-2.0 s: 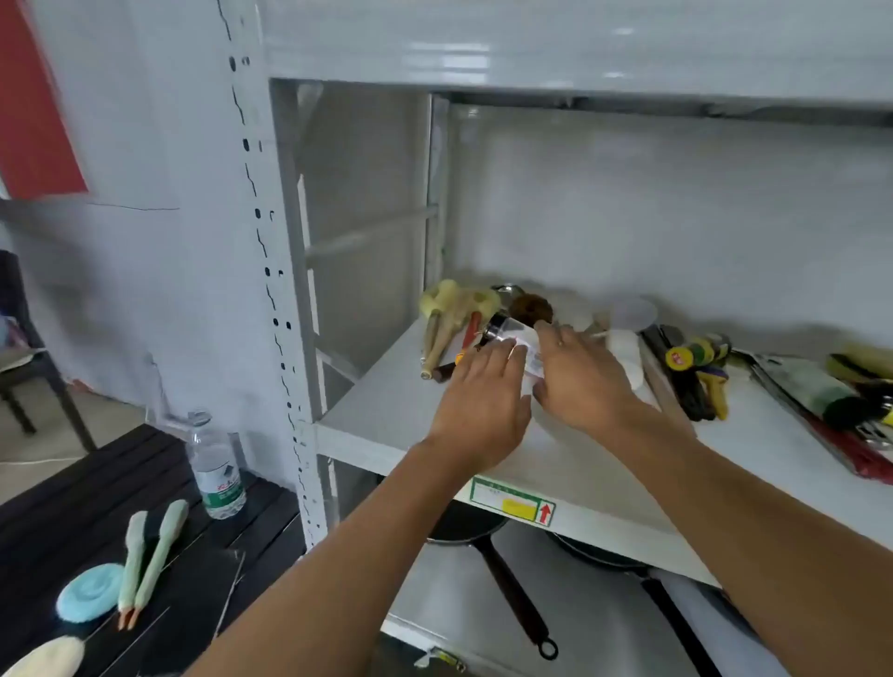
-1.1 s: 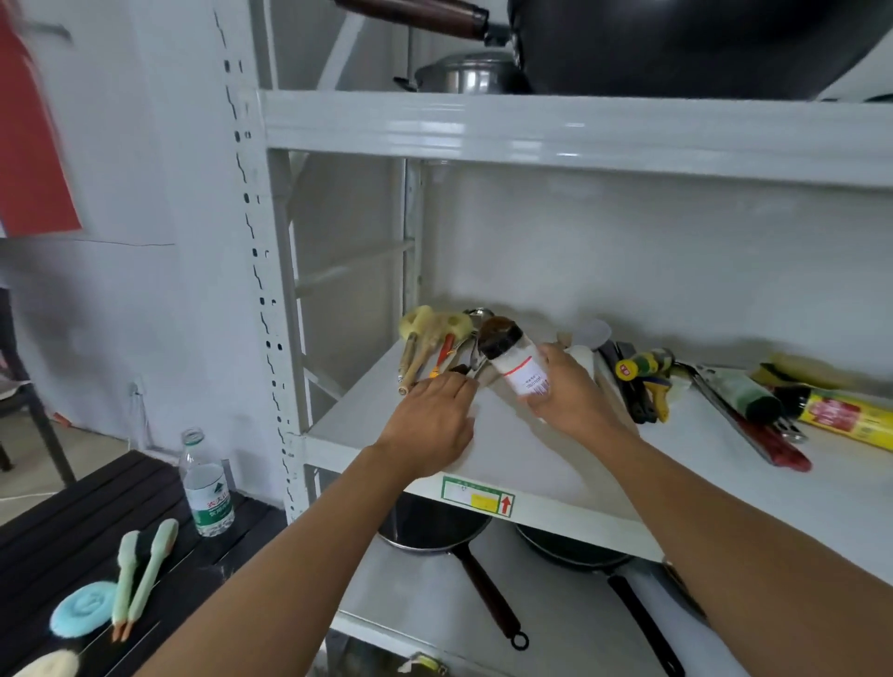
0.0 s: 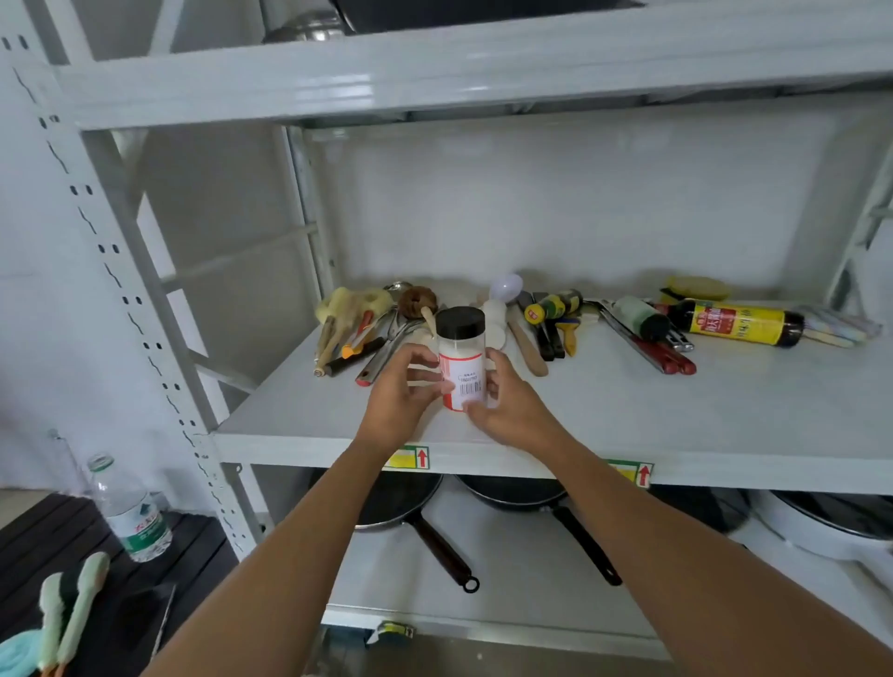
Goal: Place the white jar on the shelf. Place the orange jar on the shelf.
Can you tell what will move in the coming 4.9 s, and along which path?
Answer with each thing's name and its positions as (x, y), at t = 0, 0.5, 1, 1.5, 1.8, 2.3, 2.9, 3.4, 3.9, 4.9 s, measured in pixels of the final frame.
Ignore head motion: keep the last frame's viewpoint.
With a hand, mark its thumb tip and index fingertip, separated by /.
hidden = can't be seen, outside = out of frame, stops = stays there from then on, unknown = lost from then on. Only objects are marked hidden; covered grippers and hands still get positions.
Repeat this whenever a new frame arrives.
small white jar with orange label: (494, 324) (494, 324) (494, 324) (494, 324) (494, 324) (494, 324) (494, 324) hidden hidden (520, 358)
left hand: (451, 387)/(436, 363) (454, 395)/(446, 366) (452, 392)/(439, 362) (438, 380)/(438, 365) (447, 384)/(440, 357) (457, 390)/(441, 358) (439, 376)/(427, 359) (456, 396)/(432, 352) (465, 397)/(428, 345) (477, 406)/(438, 363)
right hand: (461, 402)/(479, 342) (457, 388)/(479, 364) (454, 389)/(475, 367) (450, 400)/(476, 365) (457, 393)/(474, 365) (457, 397)/(467, 361) (473, 402)/(481, 355) (499, 348)/(478, 309) (498, 331)/(491, 310) (517, 349)/(517, 309)

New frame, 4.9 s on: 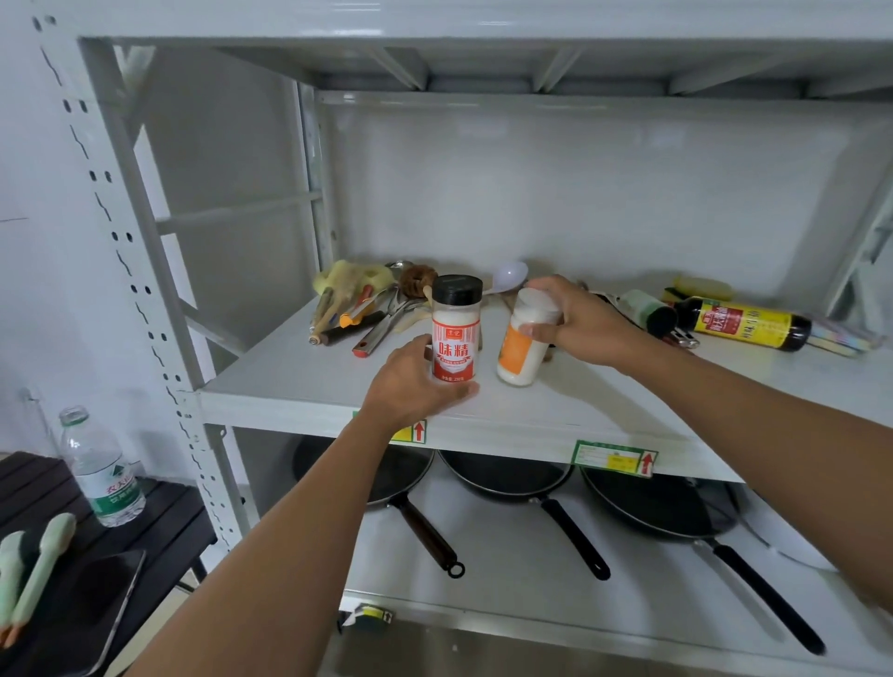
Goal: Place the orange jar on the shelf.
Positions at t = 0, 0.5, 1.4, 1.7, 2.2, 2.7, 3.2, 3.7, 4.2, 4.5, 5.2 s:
right hand: (526, 326)/(528, 286) (504, 354)/(528, 298) (513, 370)/(542, 344) (516, 374)/(544, 339) (511, 383)/(538, 340) stops

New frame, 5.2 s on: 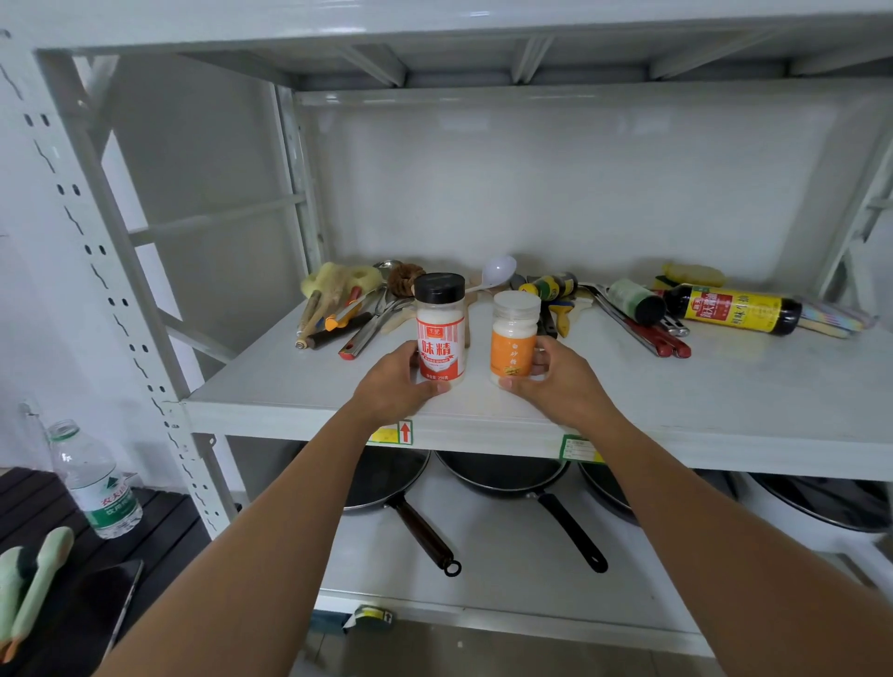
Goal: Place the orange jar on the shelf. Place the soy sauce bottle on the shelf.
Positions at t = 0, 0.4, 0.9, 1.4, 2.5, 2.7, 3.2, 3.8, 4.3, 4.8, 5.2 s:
small soy sauce bottle with yellow cap: (551, 288) (551, 288) (551, 288) (539, 290) (606, 265) (605, 305) (583, 324) stops
left hand: (451, 381)/(429, 344) (452, 382)/(430, 340) (462, 385)/(427, 340) (475, 373)/(433, 334) (471, 382)/(431, 332) (468, 387)/(425, 330) (463, 388)/(427, 334) stops
right hand: (498, 379)/(519, 341) (502, 395)/(518, 344) (578, 319)/(561, 294) (547, 305)/(533, 282) (605, 237)/(617, 230) (601, 254)/(621, 260) (574, 266)/(600, 278) (551, 365)/(582, 353) (556, 363)/(589, 353) (558, 368)/(585, 351) (558, 369)/(580, 346)

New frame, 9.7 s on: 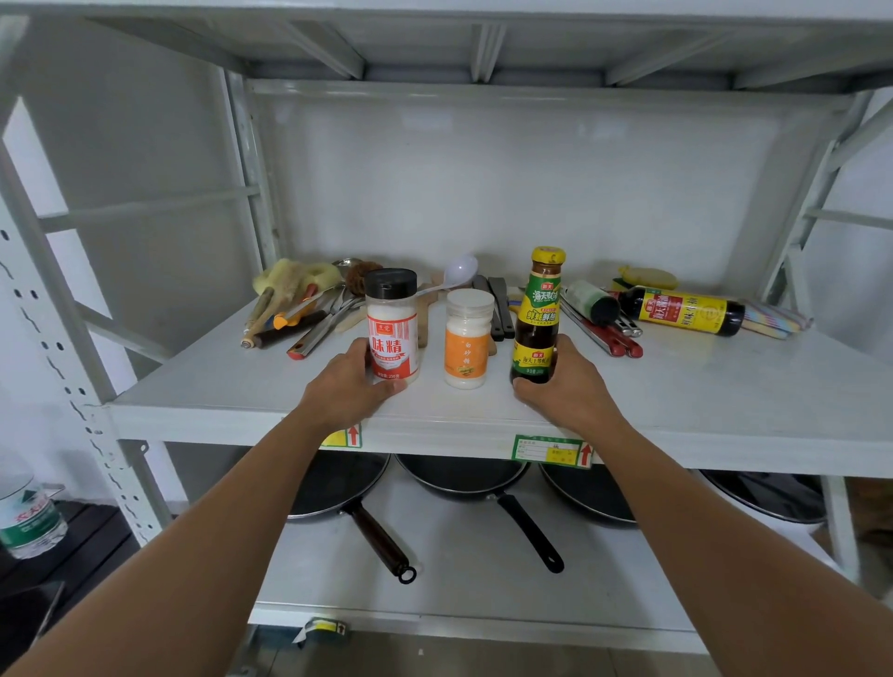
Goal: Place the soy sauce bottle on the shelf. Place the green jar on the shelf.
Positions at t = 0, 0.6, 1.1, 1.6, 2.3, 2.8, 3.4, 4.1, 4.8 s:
green jar with dark lid: (592, 303) (592, 303) (592, 303) (592, 303) (592, 303) (592, 303) (592, 303) (586, 296) (606, 285)
left hand: (406, 378)/(379, 340) (405, 379)/(380, 340) (407, 379)/(381, 341) (406, 378)/(380, 340) (409, 378)/(381, 340) (407, 380)/(382, 340) (416, 379)/(381, 335) (424, 367)/(377, 330) (415, 359)/(370, 331)
right hand: (513, 381)/(536, 345) (513, 380)/(536, 344) (514, 381)/(537, 344) (513, 381)/(535, 346) (512, 380)/(535, 345) (514, 382)/(535, 347) (601, 321)/(607, 312) (580, 315)/(591, 298) (614, 303)/(620, 272)

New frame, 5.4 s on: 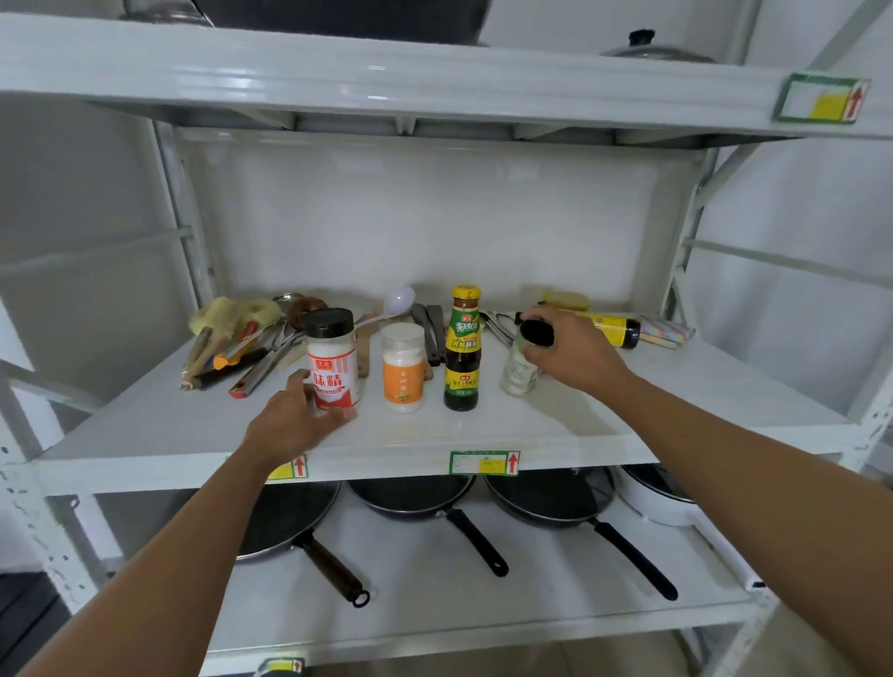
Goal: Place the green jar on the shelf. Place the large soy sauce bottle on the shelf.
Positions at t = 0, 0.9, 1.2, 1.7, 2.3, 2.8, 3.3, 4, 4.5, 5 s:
right hand: (527, 349)/(523, 320) (490, 394)/(512, 363) (510, 408)/(521, 361) (509, 406)/(519, 360) (510, 406)/(524, 358) (511, 406)/(526, 356) (509, 404)/(525, 357) (508, 404)/(524, 354) (508, 404)/(524, 354) (529, 416)/(544, 343)

